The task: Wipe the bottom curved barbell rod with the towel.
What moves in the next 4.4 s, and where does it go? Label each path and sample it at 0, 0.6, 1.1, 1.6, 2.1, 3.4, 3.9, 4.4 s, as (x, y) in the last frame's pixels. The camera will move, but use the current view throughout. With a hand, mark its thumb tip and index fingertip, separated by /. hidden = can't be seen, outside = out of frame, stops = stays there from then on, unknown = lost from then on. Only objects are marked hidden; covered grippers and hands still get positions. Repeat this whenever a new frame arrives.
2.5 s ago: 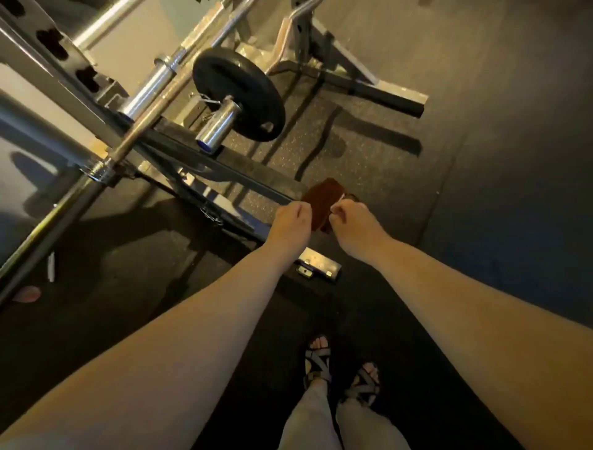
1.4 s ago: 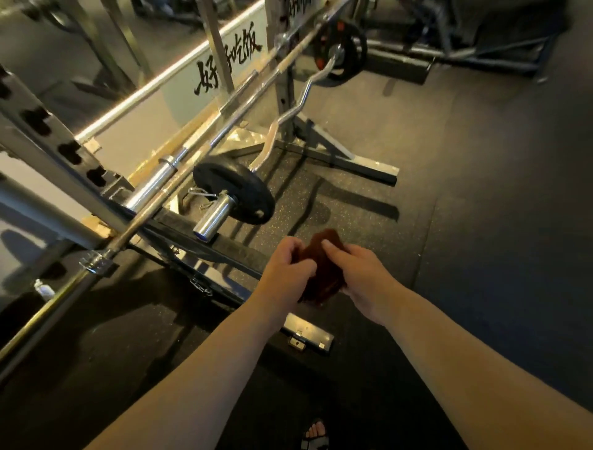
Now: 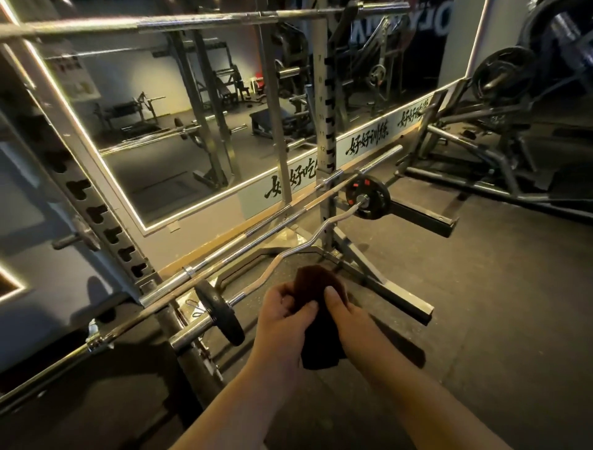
small reddish-brown towel: (320, 314) (294, 269) (303, 259) (288, 232) (285, 247) (281, 253) stops
left hand: (316, 304)/(306, 285) (285, 260)/(293, 258) (297, 253)/(296, 249) (277, 255)/(276, 252) (276, 260)/(269, 256) stops
right hand: (326, 291)/(317, 300) (289, 270)/(293, 254) (299, 248)/(299, 256) (288, 236)/(287, 233) (287, 247)/(290, 254) (282, 253)/(281, 253) (279, 248)/(282, 256) (284, 255)/(279, 250)

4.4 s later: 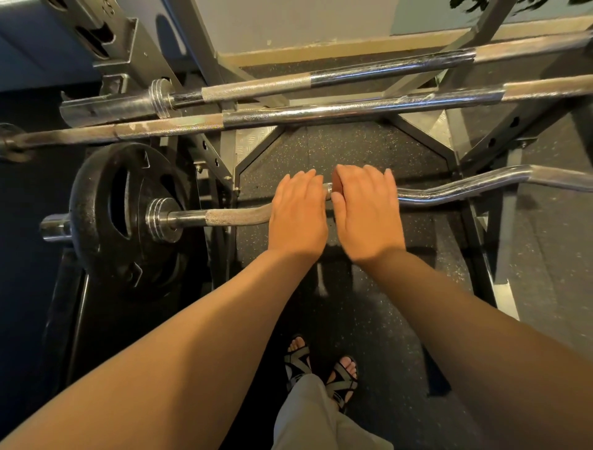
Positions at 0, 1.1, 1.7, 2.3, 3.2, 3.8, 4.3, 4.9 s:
small reddish-brown towel: (337, 180) (334, 179) (331, 186) (342, 193) (362, 186) (337, 177) (337, 178) (338, 188)
left hand: (316, 197)/(317, 174) (313, 200)/(316, 169) (319, 197)/(321, 182) (318, 194)/(320, 181) (315, 194)/(320, 186) (318, 200)/(319, 179) stops
right hand: (341, 193)/(344, 170) (340, 193)/(339, 177) (337, 200)/(340, 173) (348, 195)/(351, 167) (359, 194)/(364, 179) (338, 184)/(343, 179) (338, 176)/(342, 181) (343, 195)/(343, 176)

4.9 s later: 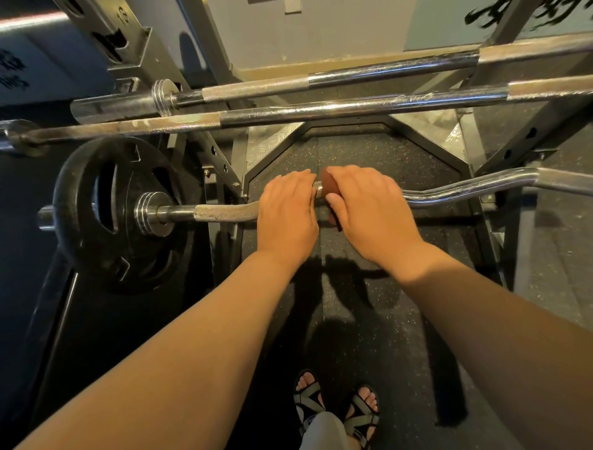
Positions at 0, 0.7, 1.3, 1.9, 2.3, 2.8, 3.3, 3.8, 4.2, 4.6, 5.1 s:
small reddish-brown towel: (330, 186) (330, 183) (331, 181) (342, 174) (332, 176) (334, 181) (344, 184) (345, 188) (355, 191) (347, 186) (331, 182)
left hand: (313, 191)/(315, 179) (309, 195)/(312, 181) (311, 195)/(313, 178) (312, 193)/(314, 180) (314, 189)/(318, 184) (313, 190)/(314, 188) (314, 189)/(315, 185) (315, 184)/(316, 197) (315, 184)/(316, 195) (309, 182)/(316, 181) (306, 189)/(314, 182)
right hand: (334, 192)/(336, 174) (335, 173)/(346, 182) (334, 190)/(341, 168) (333, 205)/(340, 174) (334, 206)/(331, 171) (333, 191)/(338, 178) (342, 185)/(352, 186) (347, 193)/(357, 184) (358, 192)/(365, 188) (349, 188)/(357, 187) (332, 204)/(338, 176)

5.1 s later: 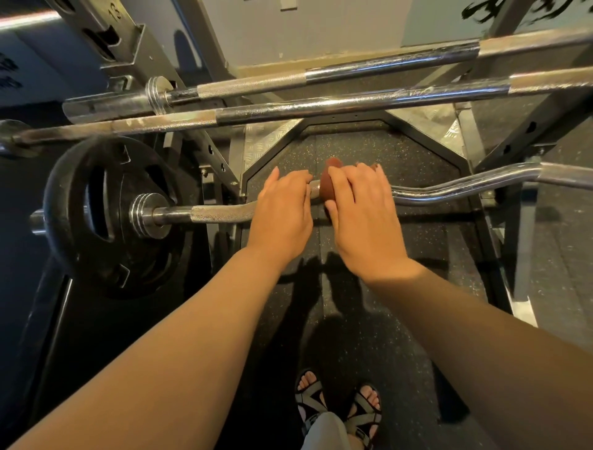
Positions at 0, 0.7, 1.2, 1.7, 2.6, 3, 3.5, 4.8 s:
small reddish-brown towel: (331, 178) (331, 178) (360, 183) (382, 185) (390, 178) (389, 185) (420, 181) (400, 185)
left hand: (306, 186)/(313, 179) (308, 178)/(315, 188) (324, 172)/(322, 187) (330, 174)/(327, 185) stops
right hand: (332, 201)/(338, 172) (331, 189)/(334, 166) (361, 191)/(367, 182) (377, 197)/(384, 181) (392, 171)/(396, 193) (386, 192)/(388, 192) (418, 191)/(421, 186) (401, 199)/(405, 191)

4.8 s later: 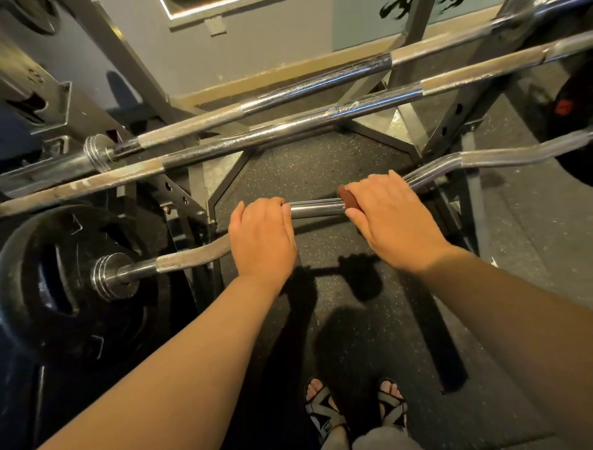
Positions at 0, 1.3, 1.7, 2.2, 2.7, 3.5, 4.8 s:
small reddish-brown towel: (348, 197) (375, 193) (393, 174) (393, 177) (393, 176) (391, 183) (403, 178)
left hand: (281, 204)/(284, 211) (362, 195)/(354, 204) (359, 195)/(353, 203) (361, 196)/(356, 203) (360, 196)/(355, 204) (369, 184)/(373, 195) (383, 187)/(378, 200)
right hand: (352, 209)/(355, 200) (384, 202)/(374, 191) (384, 210)/(382, 185) (398, 179)/(398, 181) (401, 177)/(397, 184) (397, 189)/(391, 185) (412, 186)/(403, 171)

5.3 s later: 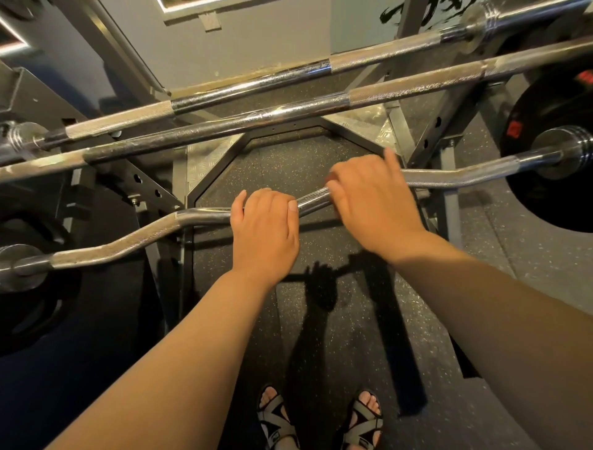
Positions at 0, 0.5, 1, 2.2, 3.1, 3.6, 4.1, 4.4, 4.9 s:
small reddish-brown towel: (334, 176) (340, 176) (343, 174) (333, 175) (326, 184) (317, 182) (260, 203) (195, 211) (184, 211)
left hand: (289, 202)/(293, 211) (289, 203)/(293, 210) (289, 203)/(292, 209) (289, 202)/(293, 209) (288, 203)/(292, 207) (202, 208)/(210, 204) (159, 214)/(173, 220) (160, 216)/(172, 211) (164, 214)/(177, 213)
right hand: (334, 181)/(336, 182) (338, 182)/(341, 176) (338, 182)/(341, 173) (323, 204)/(320, 178) (333, 189)/(332, 181) (313, 192)/(322, 181) (249, 211)/(262, 208) (212, 234)/(201, 190) (193, 239)/(188, 204)

